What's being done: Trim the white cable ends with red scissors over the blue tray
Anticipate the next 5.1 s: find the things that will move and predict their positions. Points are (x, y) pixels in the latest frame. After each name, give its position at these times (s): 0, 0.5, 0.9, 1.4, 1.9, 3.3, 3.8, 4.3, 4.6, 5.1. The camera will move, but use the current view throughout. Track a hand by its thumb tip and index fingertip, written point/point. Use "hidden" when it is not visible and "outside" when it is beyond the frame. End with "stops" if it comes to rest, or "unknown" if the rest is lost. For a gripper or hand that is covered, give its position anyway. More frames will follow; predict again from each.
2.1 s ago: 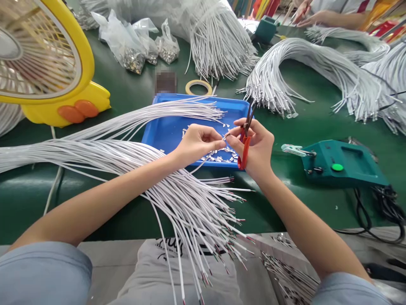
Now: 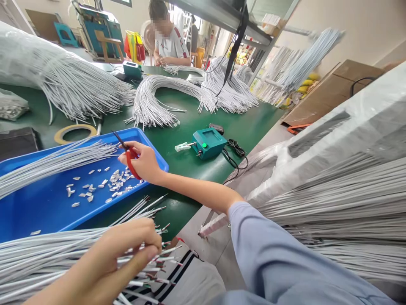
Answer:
red-handled scissors: (129, 156) (127, 151) (127, 152) (136, 147) (128, 148) (119, 155) (121, 153) (114, 157) (110, 158) (114, 155)
white cable: hidden hidden hidden (65, 167) (83, 201) (87, 192) (90, 192) (85, 186) stops
left hand: (151, 251)/(148, 263) (42, 171)/(51, 173) outside (46, 158)/(45, 169) (98, 191)/(113, 193) (99, 172)/(103, 170) (104, 172)/(107, 173) stops
right hand: (115, 158)/(116, 147) (113, 148)/(117, 140) (111, 149)/(115, 142) (122, 143)/(125, 137) (110, 151)/(113, 141) (101, 162)/(104, 151) (102, 160)/(105, 152) (92, 166)/(101, 153) (88, 168)/(99, 154) (94, 169)/(99, 154)

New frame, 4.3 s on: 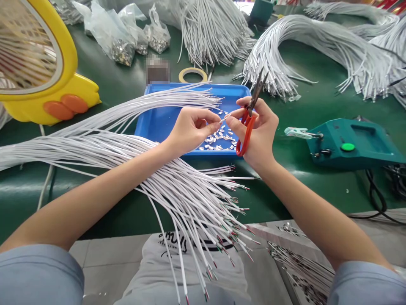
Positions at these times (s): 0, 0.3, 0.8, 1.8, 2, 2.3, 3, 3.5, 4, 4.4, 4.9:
red-handled scissors: (249, 115) (247, 115) (250, 113) (246, 122) (248, 118) (234, 126) (246, 114) (243, 112) (239, 114) (238, 115) (238, 117)
left hand: (225, 125)/(223, 128) (226, 129)/(223, 129) (226, 127)/(225, 131) (226, 131)/(219, 133) (222, 119)/(220, 122) (222, 109)/(220, 111) (226, 126)/(220, 126) (220, 125)/(224, 127) (220, 125)/(223, 129) (220, 126)/(223, 132) (218, 114)/(217, 121)
right hand: (225, 116)/(236, 104) (224, 116)/(235, 105) (224, 120)/(233, 105) (225, 119)/(234, 109) (230, 113)/(234, 106) (217, 124)/(222, 115) (221, 121)/(229, 108) (221, 119)/(225, 107) (222, 123)/(222, 108) (221, 127)/(222, 110) (219, 118)/(223, 111)

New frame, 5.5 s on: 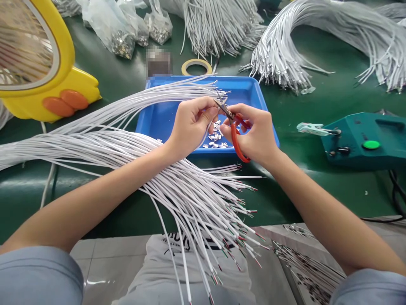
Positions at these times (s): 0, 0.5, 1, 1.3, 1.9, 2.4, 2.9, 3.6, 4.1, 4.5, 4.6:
red-handled scissors: (234, 124) (234, 123) (233, 122) (261, 107) (256, 110) (259, 106) (257, 107) (262, 106) (257, 109) (264, 107) (268, 103)
white cable: (207, 130) (207, 130) (203, 136) (207, 129) (214, 133) (213, 135) (216, 132) (215, 131) (215, 135) (211, 130) (209, 129)
left hand: (229, 105)/(223, 118) (229, 106)/(228, 119) (227, 102)/(222, 118) (224, 107)/(224, 117) (231, 122)/(230, 126) (233, 119)/(229, 128) (237, 127)/(228, 128) (234, 123)/(224, 127) (228, 122)/(226, 136) (227, 118)/(226, 121) (229, 119)/(227, 123)
right hand: (221, 128)/(221, 117) (223, 128)/(221, 115) (224, 127)/(220, 116) (237, 109)/(241, 97) (228, 109)/(237, 100) (231, 114)/(241, 99) (228, 114)/(239, 103) (236, 117)/(240, 102) (227, 122)/(239, 100) (234, 117)/(242, 96) (237, 113)/(246, 92)

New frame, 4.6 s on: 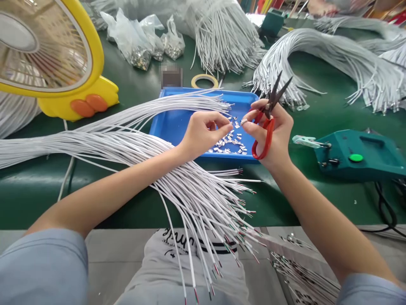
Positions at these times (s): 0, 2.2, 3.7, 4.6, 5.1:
red-handled scissors: (268, 117) (258, 130) (255, 130) (248, 129) (240, 133)
white cable: (217, 136) (213, 144) (216, 142) (215, 138) (213, 141)
left hand: (235, 128)/(232, 131) (238, 130)/(238, 134) (233, 127)/(232, 132) (239, 124)/(235, 121) (232, 122)/(234, 126)
right hand: (242, 123)/(250, 107) (228, 120)/(246, 105) (237, 128)/(246, 117) (233, 128)/(232, 117) (231, 135)/(228, 118)

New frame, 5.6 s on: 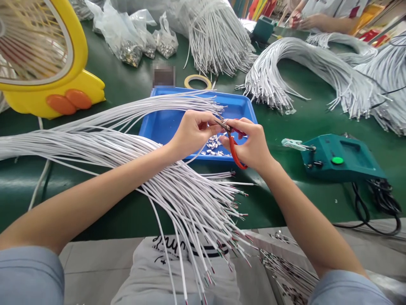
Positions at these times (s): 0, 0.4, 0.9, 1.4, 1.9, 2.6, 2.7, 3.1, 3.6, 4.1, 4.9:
red-handled scissors: (231, 136) (249, 128) (245, 130) (239, 138) (250, 127) (250, 129) (254, 125) (250, 126) (257, 121) (259, 121) (255, 125)
white cable: (204, 146) (205, 142) (206, 152) (203, 151) (208, 153) (203, 150) (204, 150) (204, 154) (210, 164) stops
left hand: (221, 129)/(226, 131) (220, 121)/(223, 124) (228, 139)/(225, 139) (227, 137)/(221, 136) (226, 136)/(225, 144) (225, 131)/(221, 132) (225, 131)/(222, 132) (229, 132)/(228, 136) (180, 125)/(187, 123) (160, 100)/(164, 102) (238, 137)/(231, 145)
right hand: (221, 139)/(217, 123) (231, 125)/(233, 115) (222, 132)/(231, 120) (220, 135)/(228, 124) (228, 130)/(235, 116) (229, 130)/(236, 118) (232, 125)/(239, 115) (235, 121)/(241, 114) (243, 114)/(251, 108) (245, 114)/(251, 108) (240, 118)/(247, 111)

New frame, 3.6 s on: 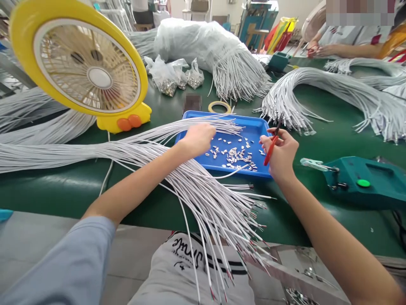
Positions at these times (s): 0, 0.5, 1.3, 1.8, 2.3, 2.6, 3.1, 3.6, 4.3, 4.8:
red-handled scissors: (273, 142) (274, 142) (271, 145) (270, 148) (270, 148) (260, 153) (272, 146) (269, 145) (256, 150) (252, 152)
left hand: (206, 142)/(210, 141) (192, 123)/(194, 124) (256, 154)/(250, 161) (250, 153)/(249, 155) (248, 153)/(247, 155) (245, 150)/(245, 153) (246, 152)/(246, 154) (246, 153)/(247, 153) (241, 143)/(244, 145) (242, 144)/(245, 147)
right hand: (260, 135)/(267, 131) (262, 136)/(267, 131) (257, 139)/(263, 134) (249, 148)/(259, 138) (250, 146)/(257, 139) (245, 148)/(253, 142) (255, 143)/(256, 133) (250, 145)/(256, 138) (243, 149)/(246, 139) (242, 153)/(241, 141)

